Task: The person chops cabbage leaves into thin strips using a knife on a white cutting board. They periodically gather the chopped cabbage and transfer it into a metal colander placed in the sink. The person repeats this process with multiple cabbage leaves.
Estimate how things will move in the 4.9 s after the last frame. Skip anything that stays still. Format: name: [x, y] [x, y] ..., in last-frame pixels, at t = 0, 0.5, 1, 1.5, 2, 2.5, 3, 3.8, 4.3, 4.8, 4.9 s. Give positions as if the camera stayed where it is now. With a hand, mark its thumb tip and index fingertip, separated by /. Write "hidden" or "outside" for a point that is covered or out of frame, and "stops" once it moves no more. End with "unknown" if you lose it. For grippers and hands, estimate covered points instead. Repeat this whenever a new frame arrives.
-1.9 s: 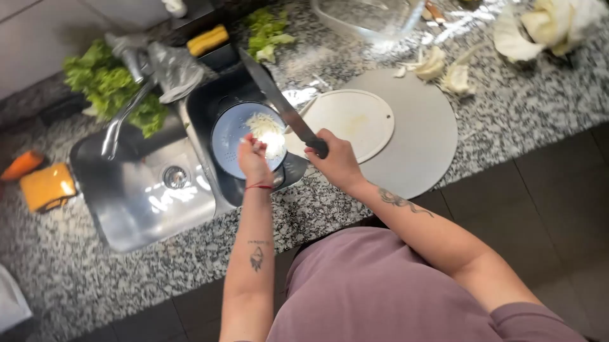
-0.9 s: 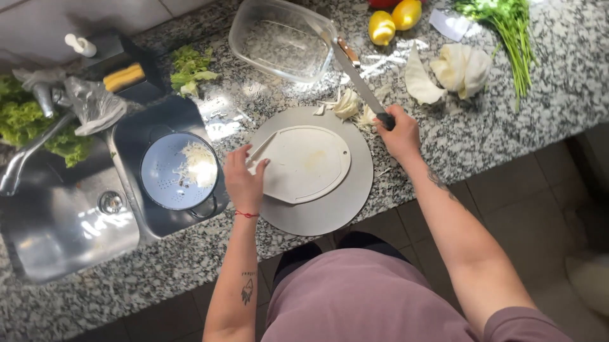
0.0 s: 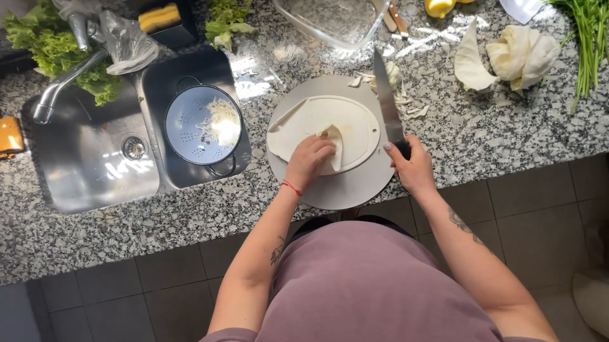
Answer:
large black-handled knife: [390, 109] [356, 158] [350, 147] [348, 143] [357, 156] [365, 159] [392, 179] [383, 159] [345, 139] [356, 156] [367, 151]
pale folded cabbage leaf: [332, 145] [334, 141] [334, 142] [334, 142] [338, 144] [348, 146] [349, 146] [344, 139] [340, 141] [310, 142] [312, 144]
curved cabbage rib trimming: hidden hidden hidden hidden hidden hidden hidden [319, 127] [321, 65] stops
left hand: [331, 150]/[333, 153] [328, 154]/[336, 150] [326, 153]/[332, 146] [327, 154]/[332, 146] [332, 155]/[334, 145] [340, 149]/[337, 141] [341, 149]/[337, 141] [324, 135]/[323, 124] [326, 143]/[321, 141] [294, 152]/[308, 144] [306, 154]/[316, 146]
right hand: [387, 144]/[395, 153] [370, 181]/[373, 174] [369, 176]/[373, 167] [362, 162]/[371, 165] [376, 180]/[385, 180] [384, 184]/[392, 183] [419, 212]/[432, 214] [400, 194]/[411, 191] [360, 165]/[366, 167] [372, 182]/[381, 183] [380, 180]/[388, 180]

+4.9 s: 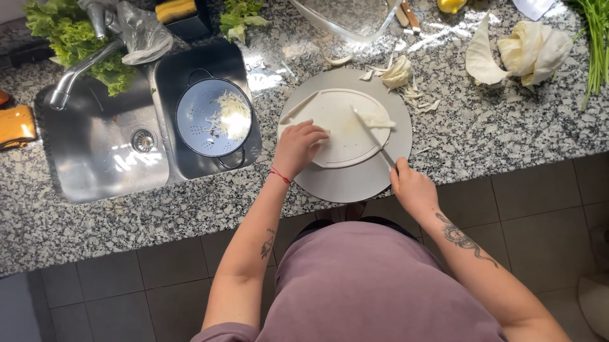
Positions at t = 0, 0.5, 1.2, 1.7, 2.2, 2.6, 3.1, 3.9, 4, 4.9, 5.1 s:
large black-handled knife: [378, 143] [383, 142] [421, 140] [427, 142] [373, 148] [373, 148] [379, 141] [358, 153] [357, 154] [379, 162] [385, 178]
pale folded cabbage leaf: [323, 137] [336, 140] [382, 118] [344, 144] [343, 150] [348, 146] [346, 142] [340, 147] stops
left hand: [317, 146]/[327, 138] [330, 135]/[335, 130] [368, 122]/[378, 109] [340, 140]/[346, 141] [336, 146]/[336, 143] [343, 149]/[341, 145] [343, 143]/[346, 139] [337, 148]/[340, 145] [337, 148]/[340, 145] [331, 134]/[334, 128] [333, 135]/[336, 133]
right hand: [391, 173]/[399, 173] [395, 175]/[403, 175] [423, 167]/[428, 170] [430, 174]/[436, 176] [388, 179]/[394, 180] [389, 177]/[397, 177] [396, 173]/[401, 175] [376, 179]/[383, 180] [376, 180]/[383, 181] [399, 188]/[407, 189] [409, 200]/[414, 196]

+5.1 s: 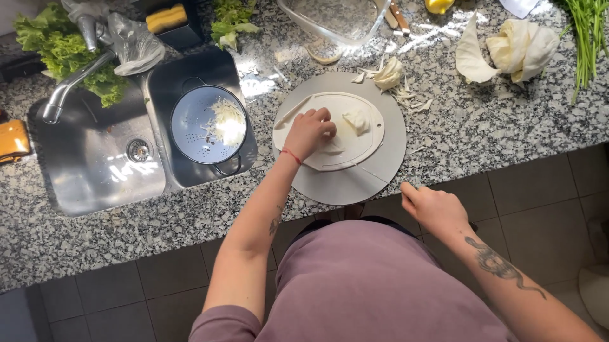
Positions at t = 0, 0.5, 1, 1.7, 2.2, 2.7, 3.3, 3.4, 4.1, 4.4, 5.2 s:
large black-handled knife: [380, 178] [372, 170] [403, 149] [400, 150] [364, 150] [349, 136] [356, 144] [349, 136] [344, 133] [350, 140] [348, 139]
pale folded cabbage leaf: [332, 144] [324, 146] [336, 142] [343, 142] stops
left hand: [328, 137]/[330, 135] [332, 64]/[337, 51] [329, 140]/[334, 132] [327, 149]/[351, 133] [341, 151]/[344, 144] [341, 146]/[343, 144] stops
right hand: [404, 199]/[410, 195] [398, 193]/[405, 194] [423, 182]/[429, 182] [416, 186]/[422, 185] [381, 178]/[389, 179] [366, 162]/[372, 162] [372, 169]/[380, 171] [365, 163]/[372, 165] [361, 156]/[366, 159] [371, 164]/[375, 168] [366, 165]/[371, 166]

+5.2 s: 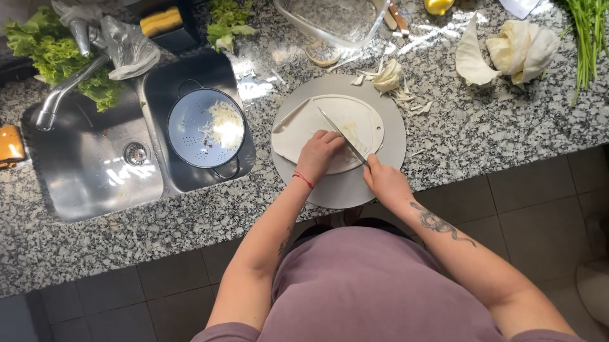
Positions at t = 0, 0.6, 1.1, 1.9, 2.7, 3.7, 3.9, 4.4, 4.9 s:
large black-handled knife: [348, 143] [347, 143] [345, 138] [358, 132] [340, 129] [346, 136] [339, 130] [345, 137] [340, 130]
pale folded cabbage leaf: [344, 148] [342, 148] [341, 146] [344, 143] [339, 138] stops
left hand: [344, 150]/[340, 147] [342, 150]/[338, 148] [338, 148]/[338, 147] [334, 141]/[338, 141] [335, 135]/[337, 134] stops
right hand: [367, 169]/[371, 170] [365, 168]/[369, 169] [363, 165]/[367, 167] [373, 156]/[378, 157] [356, 153]/[361, 153] [364, 159]/[368, 162] [355, 154]/[360, 156] [362, 162]/[367, 165] [356, 155]/[361, 157]

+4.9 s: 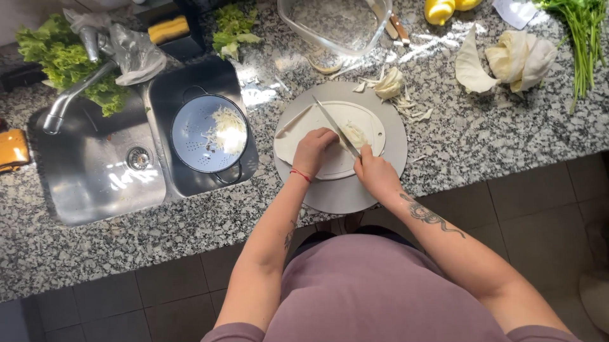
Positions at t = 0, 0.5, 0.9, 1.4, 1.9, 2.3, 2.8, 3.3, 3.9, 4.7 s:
large black-handled knife: [343, 136] [334, 132] [347, 139] [344, 144] [342, 143] [339, 141] [340, 144] [335, 140] [368, 160] [359, 151]
pale folded cabbage leaf: [338, 143] [335, 141] [331, 140] [332, 140] [331, 139] [331, 140] [330, 140] [328, 141] [352, 132] [352, 132]
small pale cabbage chunk: [389, 84] [389, 84] [389, 84] [389, 84] [389, 84] [389, 84] [389, 84] [389, 84] [395, 79] [319, 131]
left hand: [333, 139]/[337, 141] [331, 139]/[337, 140] [326, 137]/[328, 135] [330, 136]/[330, 135] [327, 139]/[328, 136] [328, 141]/[327, 137] [328, 141]/[327, 138] [332, 141]/[327, 137] [393, 83]/[380, 69] [316, 145]/[319, 136]
right hand: [358, 160]/[363, 162] [350, 158]/[355, 160] [360, 161]/[366, 160] [361, 170]/[367, 173] [358, 168]/[363, 170] [355, 166]/[360, 167] [356, 168]/[361, 170] [351, 163]/[355, 166] [378, 177]/[387, 177] [374, 171]/[382, 165]

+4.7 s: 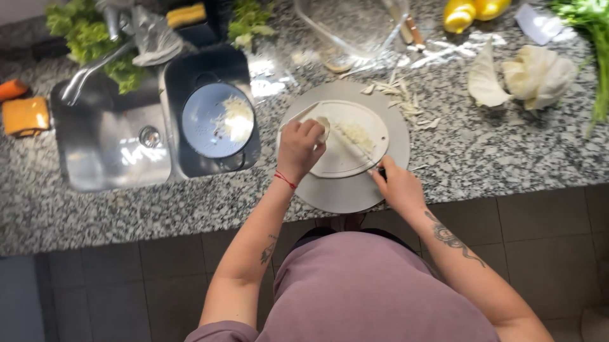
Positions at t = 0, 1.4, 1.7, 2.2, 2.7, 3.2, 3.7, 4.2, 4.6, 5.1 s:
large black-handled knife: [360, 153] [332, 155] [325, 149] [360, 152] [413, 146] [421, 129] [432, 126] [401, 142] [427, 159] [366, 159]
small pale cabbage chunk: [322, 128] [321, 152] [319, 153] [317, 148] [317, 148] [317, 148] [317, 148] [317, 148] [317, 148] [319, 156]
left hand: [317, 142]/[320, 134] [320, 161]/[319, 145] [320, 162]/[317, 146] [314, 134]/[310, 132] [339, 156]/[342, 155] [417, 118]/[415, 113] [432, 97]/[434, 92] [410, 142]/[414, 135] [344, 124]/[347, 121] [307, 171]/[319, 148]
right hand: [372, 175]/[381, 170] [349, 180]/[354, 182] [340, 174]/[344, 177] [379, 184]/[388, 178] [427, 180]/[440, 173] [431, 150]/[442, 134] [442, 146]/[454, 131] [411, 158]/[422, 143] [445, 186]/[454, 166] [380, 191]/[384, 192]

